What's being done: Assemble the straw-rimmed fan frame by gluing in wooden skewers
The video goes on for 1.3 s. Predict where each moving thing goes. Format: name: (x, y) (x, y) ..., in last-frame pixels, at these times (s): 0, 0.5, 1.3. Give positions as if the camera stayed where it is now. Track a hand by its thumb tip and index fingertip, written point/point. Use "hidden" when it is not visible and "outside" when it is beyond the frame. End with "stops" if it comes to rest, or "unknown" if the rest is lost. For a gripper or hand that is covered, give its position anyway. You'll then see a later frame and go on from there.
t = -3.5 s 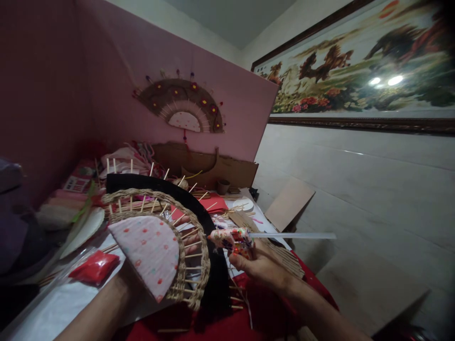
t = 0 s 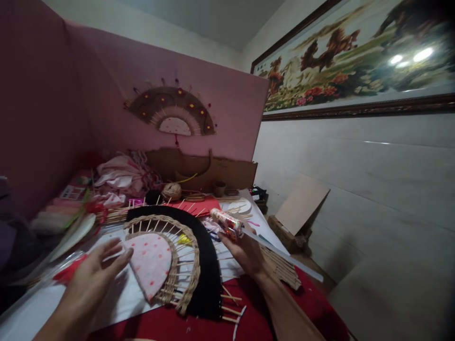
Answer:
straw-rimmed fan frame with black border and polka-dot center: (173, 256) (170, 256) (138, 250)
floral-patterned hot glue gun: (229, 224) (217, 232) (214, 248)
left hand: (134, 247)/(125, 239) (160, 245)/(160, 240) (139, 235)/(144, 235)
right hand: (220, 231)/(218, 224) (212, 243)/(210, 237) (207, 259)/(207, 252)

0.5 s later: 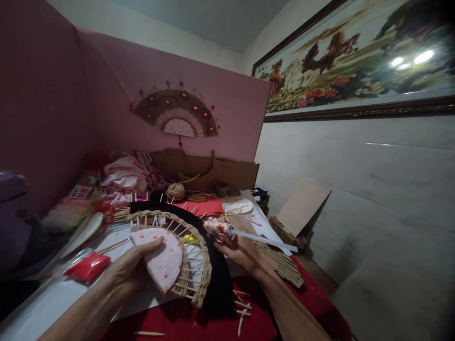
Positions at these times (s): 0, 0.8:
straw-rimmed fan frame with black border and polka-dot center: (179, 252) (150, 245)
floral-patterned hot glue gun: (221, 231) (219, 246)
left hand: (166, 243)/(166, 238) (146, 233)/(151, 234)
right hand: (217, 242)/(214, 236) (213, 256)/(212, 250)

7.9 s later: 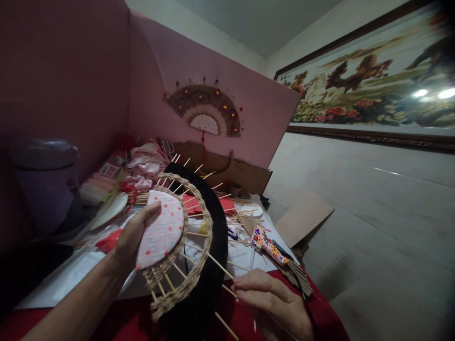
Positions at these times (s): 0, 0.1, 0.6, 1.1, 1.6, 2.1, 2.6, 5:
straw-rimmed fan frame with black border and polka-dot center: (183, 239) (183, 238) (183, 236) (183, 237) (183, 238) (185, 238) (185, 237) (150, 223)
wooden skewer: (249, 294) (252, 289) (251, 291) (251, 292) (262, 272) (237, 226) (234, 218) hidden
right hand: (253, 307)/(240, 298) (256, 302)/(239, 294) (250, 297)/(237, 288) (258, 302)/(240, 291) (267, 278)/(252, 264) (240, 236)/(226, 224) (236, 224)/(222, 215) (195, 218)/(191, 218)

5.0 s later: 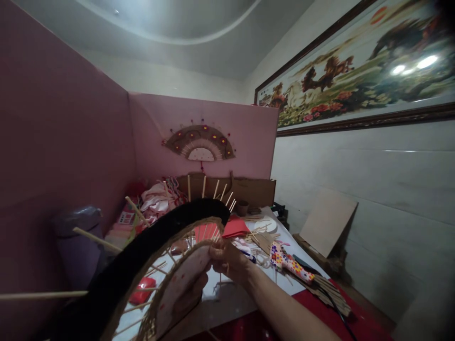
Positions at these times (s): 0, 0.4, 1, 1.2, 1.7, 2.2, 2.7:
straw-rimmed fan frame with black border and polka-dot center: (167, 263) (183, 241) (202, 232) stops
wooden skewer: hidden hidden (256, 228) (254, 228) (250, 234) stops
right hand: (206, 250)/(204, 250) (217, 237)/(219, 238) (228, 230)/(232, 238) (229, 230)/(234, 239) (229, 232)/(234, 240) (228, 235)/(232, 242) (227, 237)/(234, 242)

